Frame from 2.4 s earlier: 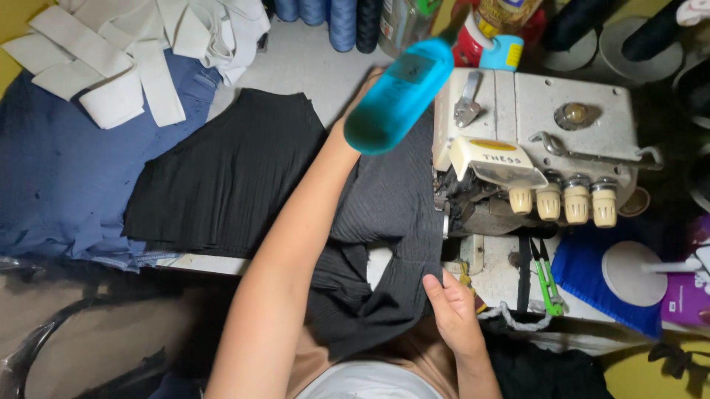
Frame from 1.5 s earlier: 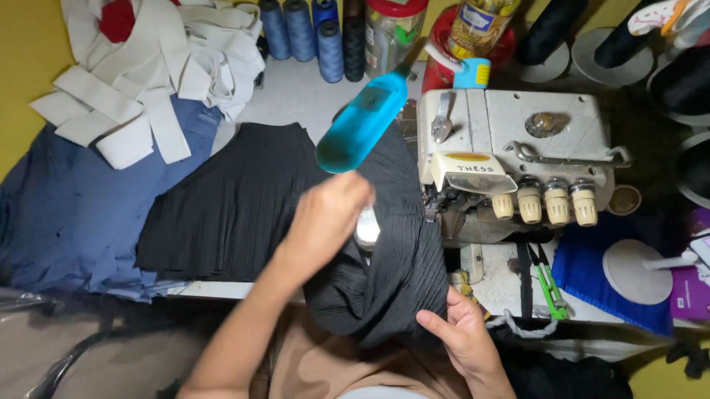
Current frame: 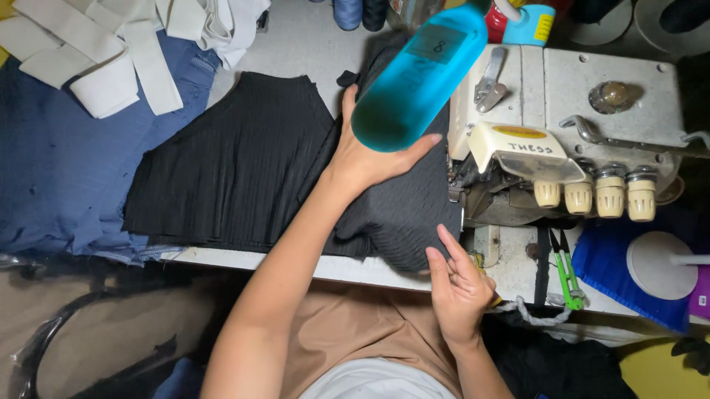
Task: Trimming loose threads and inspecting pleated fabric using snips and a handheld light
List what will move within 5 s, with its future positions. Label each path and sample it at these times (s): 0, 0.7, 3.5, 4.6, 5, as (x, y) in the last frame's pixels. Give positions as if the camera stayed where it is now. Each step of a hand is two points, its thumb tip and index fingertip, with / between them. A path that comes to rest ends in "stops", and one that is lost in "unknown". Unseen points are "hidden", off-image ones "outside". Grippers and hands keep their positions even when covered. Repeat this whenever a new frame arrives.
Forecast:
dark pleated fabric piece: (405, 199) (402, 177) (377, 152) stops
left hand: (437, 141)/(412, 114) (405, 60)/(393, 63) (451, 346)/(468, 350) (418, 323)/(438, 314) (409, 313)/(430, 308)
right hand: (432, 252)/(445, 230) (479, 257)/(480, 245) unknown

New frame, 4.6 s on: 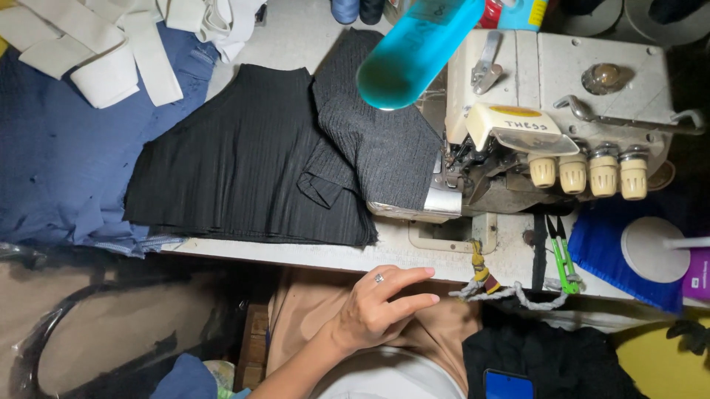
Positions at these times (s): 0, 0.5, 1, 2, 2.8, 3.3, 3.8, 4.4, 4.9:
dark pleated fabric piece: (375, 139) (375, 139) (375, 139) (407, 135) (413, 131) (419, 124) (412, 169) (433, 179) (442, 201)
left hand: (413, 306)/(432, 296) (404, 297)/(424, 292) (393, 179)/(402, 162) (436, 210)/(464, 184) (449, 199)/(453, 169) (438, 205)/(446, 185) (394, 155)/(374, 88) (383, 155)/(396, 156) (467, 188)/(447, 171)

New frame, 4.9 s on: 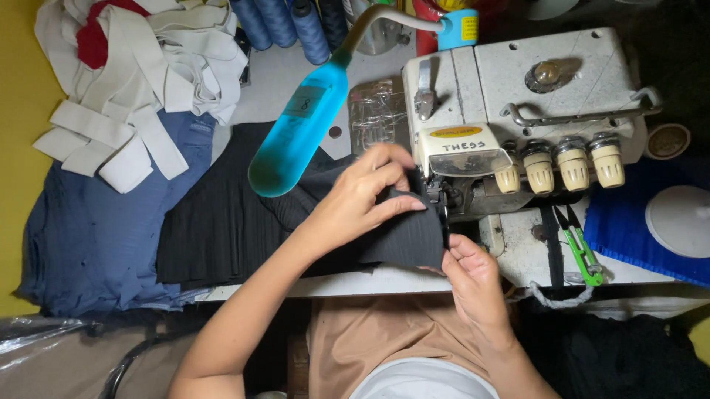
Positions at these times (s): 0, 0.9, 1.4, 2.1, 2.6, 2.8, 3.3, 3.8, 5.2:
dark pleated fabric piece: (377, 231) (380, 231) (341, 203) (340, 213) (320, 161) (323, 160) (346, 167) (332, 177) (385, 300)
green thread snips: (579, 246) (579, 246) (579, 246) (579, 246) (579, 246) (565, 245) (506, 275) (430, 239) hidden
left hand: (419, 206)/(399, 194) (414, 193)/(405, 188) (405, 192)/(400, 200) (408, 232)/(403, 209) (394, 166)/(393, 130) (390, 142)/(371, 106) (327, 142)/(317, 148) (336, 191)/(312, 177) (252, 339)/(257, 321)
right hand: (440, 251)/(433, 240) (424, 258)/(427, 245) (428, 261)/(429, 271) (436, 249)/(430, 269) (525, 230)/(518, 242) (552, 250)/(574, 237) (486, 280)/(499, 257) (419, 259)/(424, 235) (457, 255)/(459, 246)

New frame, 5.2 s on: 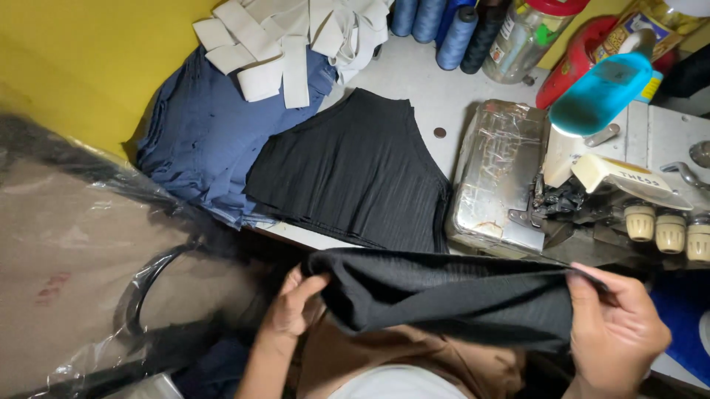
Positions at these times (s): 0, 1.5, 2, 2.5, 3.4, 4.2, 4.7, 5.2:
dark pleated fabric piece: (444, 297) (350, 164) stops
dark pleated fabric piece: hidden hidden hidden hidden (490, 352) (423, 295) (480, 255) (449, 249)
left hand: (328, 278)/(335, 264) (277, 206)/(298, 192) unknown
right hand: (578, 272)/(586, 264) (459, 262)/(446, 251) outside/(606, 385) outside (508, 371)/(515, 344) (484, 344)/(480, 341) (475, 348)/(466, 334) (475, 366)/(466, 356)

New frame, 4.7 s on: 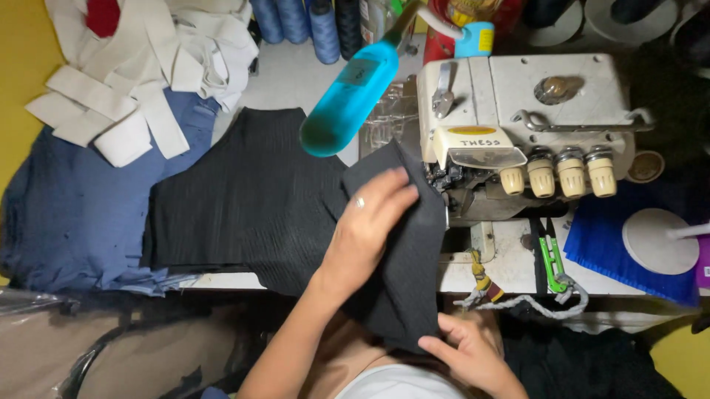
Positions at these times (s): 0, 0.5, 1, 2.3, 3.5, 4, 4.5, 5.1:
dark pleated fabric piece: (388, 255) (367, 254) (375, 255) (396, 198) (398, 217) (382, 196) (376, 177) (353, 170)
left hand: (396, 208)/(408, 188) (409, 237)/(424, 203) (417, 225)/(418, 179) (366, 235)/(353, 250) (417, 202)/(412, 155) (401, 128)/(392, 93) (391, 82)/(391, 82) (319, 102)/(309, 102)
right hand: (419, 341)/(410, 329) (431, 354)/(422, 346) (433, 349)/(428, 328) (441, 282)/(429, 266) (428, 301)/(427, 283) (424, 253)/(428, 230) (416, 232)/(414, 205) (383, 238)/(390, 213)

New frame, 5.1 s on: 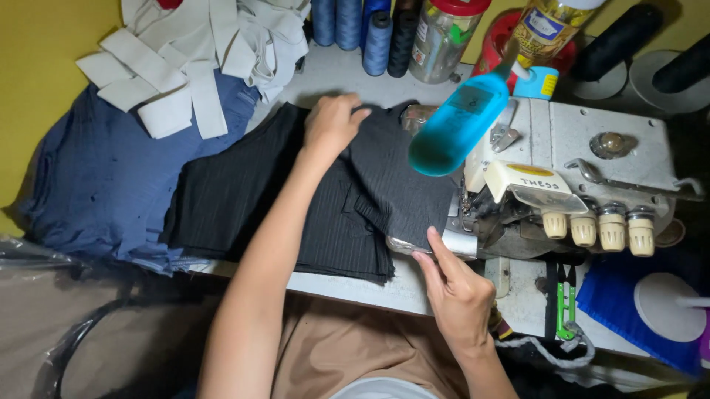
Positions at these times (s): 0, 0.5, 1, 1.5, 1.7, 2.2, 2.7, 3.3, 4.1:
dark pleated fabric piece: (394, 183) (371, 189) (403, 194) (396, 204) (363, 186) (420, 231) (418, 230) (418, 222) (394, 216)
left hand: (367, 111)/(357, 109) (447, 257)/(462, 224) (463, 232)/(470, 221) (336, 131)/(324, 139) (219, 91)/(202, 30) (422, 204)/(435, 209) (435, 205)/(467, 193) (498, 252)/(484, 242) (483, 229)/(476, 222)
right hand: (418, 255)/(432, 232) (448, 283)/(449, 273) (465, 275)/(463, 266) (455, 278)/(456, 265) (454, 277)/(455, 263) (452, 281)/(452, 267) (454, 277)/(456, 266) (452, 280)/(461, 278) (469, 281)/(462, 268)

